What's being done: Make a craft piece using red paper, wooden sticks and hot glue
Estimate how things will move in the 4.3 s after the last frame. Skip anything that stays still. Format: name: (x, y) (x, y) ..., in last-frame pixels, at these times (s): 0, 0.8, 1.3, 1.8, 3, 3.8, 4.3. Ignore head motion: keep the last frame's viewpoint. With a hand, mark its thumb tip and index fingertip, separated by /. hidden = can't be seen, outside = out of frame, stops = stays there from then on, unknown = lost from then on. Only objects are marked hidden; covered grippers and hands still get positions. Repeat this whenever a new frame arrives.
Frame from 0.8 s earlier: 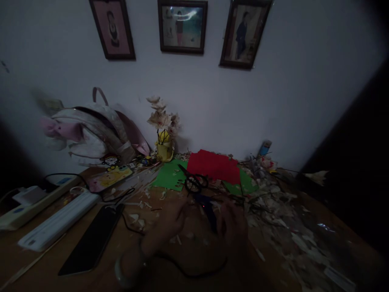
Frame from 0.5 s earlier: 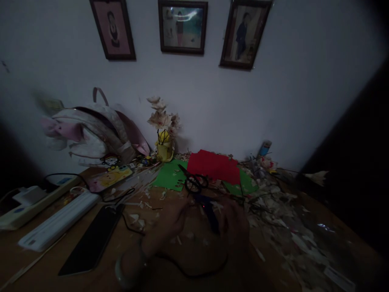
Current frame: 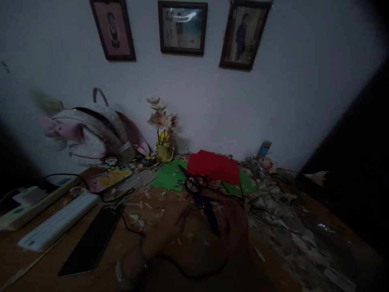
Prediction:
thin brown stick: (205, 202) (207, 202) (208, 201) (196, 211) (198, 206) stops
left hand: (187, 208)/(191, 214) (189, 211)/(194, 215) (187, 211)/(199, 211) (179, 208)/(190, 208) (181, 209)/(192, 208) (177, 206)/(187, 204) (177, 205)/(187, 203)
right hand: (225, 203)/(223, 200) (226, 202)/(226, 212) (226, 203)/(226, 211) (209, 218)/(217, 227) (227, 212)/(221, 207) (223, 211)/(221, 210) (223, 210)/(221, 211)

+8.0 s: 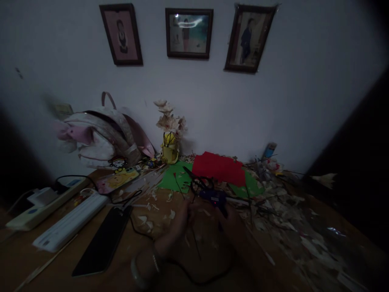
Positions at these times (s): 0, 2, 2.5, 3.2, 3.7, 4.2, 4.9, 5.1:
blue hot glue gun: (214, 198) (193, 190) (183, 193) (170, 197) stops
thin brown stick: (191, 227) (197, 225) (194, 214) (208, 219) (210, 222) (208, 223) (208, 215) (208, 214)
left hand: (192, 198)/(197, 210) (204, 219)/(203, 211) (202, 194)/(202, 189) (214, 238)/(212, 217) (211, 230)/(216, 226) (210, 226)/(210, 216) stops
right hand: (216, 207)/(216, 205) (191, 195)/(192, 192) unknown

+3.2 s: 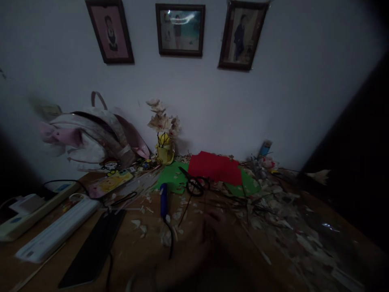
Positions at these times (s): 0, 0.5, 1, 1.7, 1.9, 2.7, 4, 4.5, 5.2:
thin brown stick: (204, 221) (206, 224) (204, 225) (204, 217) (203, 215) (205, 222) (202, 244) (203, 254) (204, 259)
pale dried petal piece: hidden hidden hidden hidden (269, 199) (222, 214) (211, 219) (214, 221) (214, 227)
left hand: (209, 240)/(208, 218) (207, 232)/(212, 228) (205, 228)/(206, 218) (205, 228)/(208, 219) (205, 227)/(208, 218) (211, 234)/(214, 217) (208, 231)/(207, 216) (211, 225)/(214, 218) (217, 233)/(212, 231)
right hand: (205, 214)/(202, 215) (208, 215)/(207, 223) (271, 202)/(273, 200) (273, 193)/(267, 188) (275, 194)/(270, 191) (227, 218)/(223, 218) (264, 192)/(268, 186) (215, 233)/(216, 229) (218, 229)/(217, 225)

